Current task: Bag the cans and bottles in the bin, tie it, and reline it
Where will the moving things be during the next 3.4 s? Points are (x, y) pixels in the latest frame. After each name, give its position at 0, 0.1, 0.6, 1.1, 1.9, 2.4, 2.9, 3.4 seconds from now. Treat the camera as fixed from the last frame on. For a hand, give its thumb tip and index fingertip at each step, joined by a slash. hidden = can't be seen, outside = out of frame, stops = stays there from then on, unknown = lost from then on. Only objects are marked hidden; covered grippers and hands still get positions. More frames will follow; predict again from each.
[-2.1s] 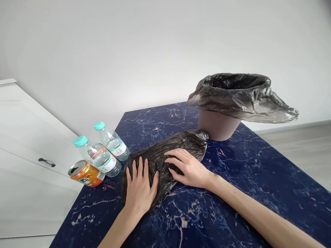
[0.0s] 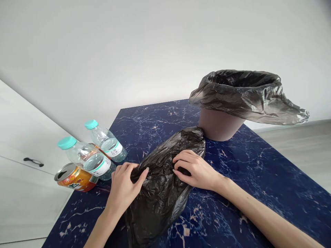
loose black trash bag: (161, 185) (160, 186) (163, 188) (154, 184) (170, 169) (170, 171) (166, 168) (166, 172)
left hand: (146, 169)/(140, 169) (147, 170)/(141, 171) (150, 174)/(146, 162) (136, 166)/(139, 163) (136, 162)/(133, 158) (153, 187)/(152, 185) (147, 169)/(137, 185) (148, 170)/(145, 172)
right hand: (175, 171)/(175, 173) (176, 170)/(175, 171) (179, 162)/(173, 156) (179, 200)/(164, 162) (186, 164)/(171, 162) (185, 158)/(173, 158) (181, 152)/(188, 167) (183, 156)/(196, 167)

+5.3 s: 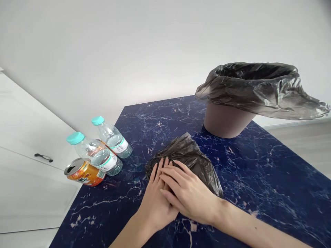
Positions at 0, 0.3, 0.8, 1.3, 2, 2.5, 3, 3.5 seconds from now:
loose black trash bag: (187, 165) (182, 168) (179, 169) (181, 170) (269, 179) (289, 181) (297, 181) (290, 180)
right hand: (162, 192)/(157, 177) (167, 180)/(164, 159) (169, 177)/(166, 158) (173, 178)/(170, 158) (267, 186)/(253, 162) (289, 184)/(269, 161) (305, 156)/(280, 135) (265, 142)/(258, 135)

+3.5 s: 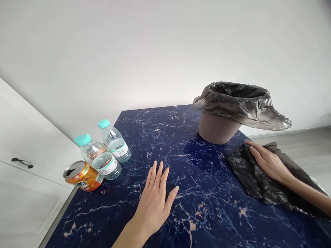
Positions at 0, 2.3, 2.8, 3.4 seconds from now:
loose black trash bag: (272, 179) (281, 176) stops
small bin with black liner: (228, 112) (186, 134) (181, 137) (180, 139)
left hand: (174, 190)/(170, 168) (156, 164)/(155, 155) (132, 103)/(144, 103) (126, 91)/(143, 101)
right hand: (251, 148)/(245, 142) (202, 134)/(197, 130) stops

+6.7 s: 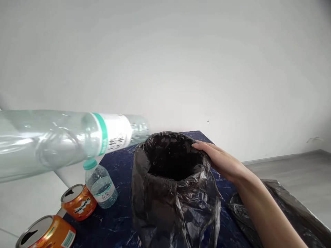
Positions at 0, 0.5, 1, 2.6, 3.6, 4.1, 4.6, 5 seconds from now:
clear bottle with teal cap: hidden hidden (147, 191) (189, 200) stops
clear bottle with teal cap: (101, 185) (101, 185) (101, 185) (101, 185) hidden hidden (163, 168) (189, 166)
right hand: (193, 143)/(187, 144) (191, 151)/(185, 151) (186, 157)/(179, 146) (174, 156)/(170, 146) (186, 152)/(183, 147) (185, 152)/(182, 148) (188, 172)/(181, 137) (177, 179)/(173, 152)

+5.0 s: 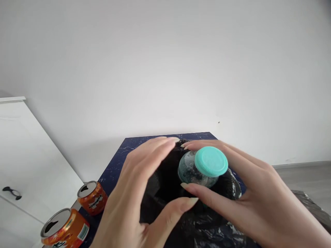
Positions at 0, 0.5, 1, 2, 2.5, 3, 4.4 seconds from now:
clear bottle with teal cap: (199, 167) (188, 167) (189, 174) (176, 183) (175, 188) (177, 188) (178, 188)
left hand: (179, 192)/(177, 147) (180, 201)/(171, 154) (177, 226)/(165, 155) (109, 163)/(108, 145) (96, 201)/(105, 173) unknown
right hand: (187, 179)/(183, 153) (185, 169)/(190, 150) (194, 163)/(192, 150) (192, 178)/(184, 177) (190, 188)/(182, 186) (192, 187)/(183, 182) (190, 188)/(182, 182)

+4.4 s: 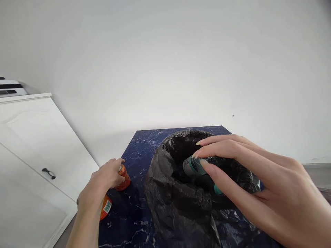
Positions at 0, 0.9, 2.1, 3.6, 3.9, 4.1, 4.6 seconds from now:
clear bottle with teal cap: (197, 166) (207, 160) (207, 160) (209, 164) (223, 161) (234, 162) (246, 157)
orange soda can: hidden hidden (205, 166) hidden (204, 188) (204, 188) hidden
orange soda can: (104, 207) (104, 207) (104, 207) (96, 160) (139, 128) (195, 136) (213, 173)
right hand: (207, 168)/(199, 162) (216, 154)/(210, 125) (203, 160)/(210, 129) (217, 162)/(206, 163) (234, 147)/(221, 135) (247, 139)/(236, 128) (261, 133)/(249, 126)

